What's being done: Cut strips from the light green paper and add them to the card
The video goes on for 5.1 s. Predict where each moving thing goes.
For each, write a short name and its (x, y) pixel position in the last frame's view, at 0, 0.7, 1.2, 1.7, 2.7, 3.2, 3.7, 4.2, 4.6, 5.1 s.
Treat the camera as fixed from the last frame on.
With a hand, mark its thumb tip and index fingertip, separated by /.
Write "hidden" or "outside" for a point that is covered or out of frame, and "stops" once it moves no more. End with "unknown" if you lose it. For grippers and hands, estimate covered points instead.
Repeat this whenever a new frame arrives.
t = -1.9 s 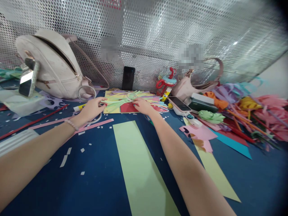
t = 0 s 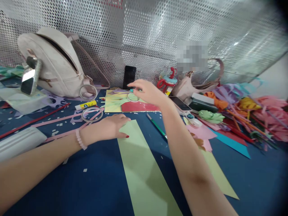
light green paper sheet: (142, 165) (146, 166) (147, 166) (128, 131) (142, 137) (156, 140) (155, 140) (158, 138) stops
left hand: (127, 134)/(130, 120) (121, 123)/(121, 120) (121, 133)/(117, 125) (134, 135)/(130, 126) (136, 151)/(133, 148) (136, 155)/(132, 154) (136, 149)/(134, 154) (133, 151)/(132, 155) (129, 147)/(129, 152) (137, 185)/(136, 162)
right hand: (133, 91)/(126, 88) (132, 117)/(126, 118) (132, 119)/(127, 120) (157, 105)/(151, 105) (165, 150)/(162, 154) (181, 149)/(176, 152) (160, 152)/(158, 155) (146, 151)/(145, 154) (144, 149)/(146, 153) (144, 148)/(148, 151)

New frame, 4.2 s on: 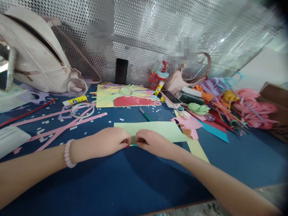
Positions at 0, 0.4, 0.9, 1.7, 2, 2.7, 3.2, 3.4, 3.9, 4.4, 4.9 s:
light green paper sheet: (151, 131) (151, 130) (152, 130) (149, 129) (148, 129) (149, 129) (149, 129) (149, 129) (145, 131) stops
left hand: (126, 144)/(125, 148) (122, 141)/(122, 145) (131, 175)/(129, 154) (124, 186)/(128, 155) (129, 186)/(129, 156) (129, 193)/(125, 157) (129, 194)/(126, 156) (129, 195)/(126, 156) (128, 193)/(127, 156) (128, 196)/(126, 157) (128, 196)/(125, 157)
right hand: (139, 143)/(138, 146) (137, 142)/(139, 145) (137, 140)/(141, 143) (138, 140)/(141, 143) (138, 140)/(142, 143) (137, 140)/(141, 143) (123, 143)/(130, 140) (127, 142)/(134, 138) (140, 141)/(145, 139) (151, 141)/(157, 140) (167, 141)/(174, 138)

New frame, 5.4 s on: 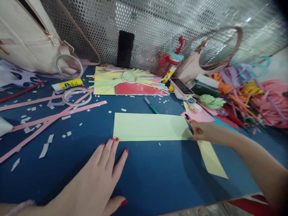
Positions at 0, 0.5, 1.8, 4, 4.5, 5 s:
light green paper sheet: (152, 127) (154, 127) (130, 153) (116, 137) stops
green craft knife: (152, 106) (152, 106) (152, 109) hidden hidden (160, 185)
left hand: (128, 196)/(127, 153) (128, 194)/(128, 154) (129, 212)/(148, 183) (130, 197)/(151, 176) (128, 195)/(148, 175) (127, 192)/(149, 177)
right hand: (192, 136)/(199, 135) (199, 139)/(191, 137) (151, 111)/(140, 108) unknown

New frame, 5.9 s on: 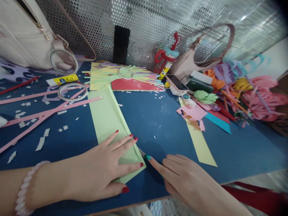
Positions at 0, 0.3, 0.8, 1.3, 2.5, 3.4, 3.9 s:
light green paper sheet: (112, 129) (112, 129) (113, 129) (113, 129) (112, 129) (119, 153) (119, 152)
green craft knife: (147, 157) (146, 155) (145, 151) (140, 141) (134, 128) (142, 147) (141, 146)
left hand: (123, 184)/(144, 166) (126, 178)/(142, 151) (128, 175)/(138, 147) (128, 176)/(136, 149) (128, 177)/(137, 148) (129, 163)/(134, 134) (124, 167)/(134, 140)
right hand: (166, 173)/(148, 160) (165, 170)/(147, 157) (162, 166)/(145, 154) (155, 153)/(141, 144) (146, 137)/(134, 130) (158, 159)/(142, 150) (158, 158)/(141, 148)

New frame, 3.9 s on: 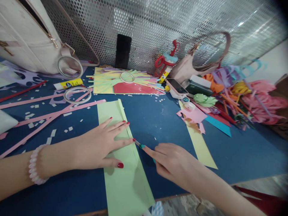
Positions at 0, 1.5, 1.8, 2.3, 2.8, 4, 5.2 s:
light green paper sheet: (122, 153) (122, 153) (122, 153) (122, 152) (123, 152) (122, 152) (119, 146)
green craft knife: (143, 147) (135, 127) (135, 126) (133, 120) (131, 115) (133, 104) (140, 110)
light green paper strip: hidden hidden hidden hidden hidden (147, 154) (154, 73)
left hand: (126, 167)/(136, 141) (120, 134)/(126, 115) (118, 134)/(126, 119) (117, 134)/(127, 120) (117, 134)/(126, 120) (116, 131)/(123, 120) (105, 100)/(100, 108)
right hand: (158, 159)/(143, 149) (147, 136)/(135, 129) (147, 136)/(135, 129) (143, 129)/(133, 122) (139, 123)/(130, 116) (137, 110)/(133, 104) (152, 80)/(145, 77)

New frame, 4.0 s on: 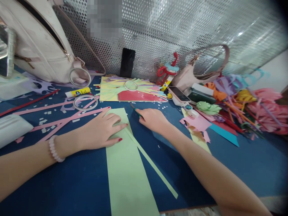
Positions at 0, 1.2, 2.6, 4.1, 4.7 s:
light green paper sheet: (126, 159) (124, 153) (124, 149) stops
green craft knife: (137, 111) (144, 118) (144, 118) (144, 118) (150, 122)
light green paper strip: (151, 162) (156, 84) (137, 85) (128, 90) (128, 91)
thin tape roll: (131, 86) (131, 86) (139, 82) (129, 85) (132, 85)
left hand: (121, 137)/(127, 127) (112, 108)/(107, 115) (114, 120)/(112, 125) (115, 121)/(114, 125) (120, 132)/(126, 129)
right hand: (141, 117)/(136, 111) (155, 90)/(148, 87) (144, 86)/(138, 87) (132, 90)/(127, 86) (144, 114)/(138, 106)

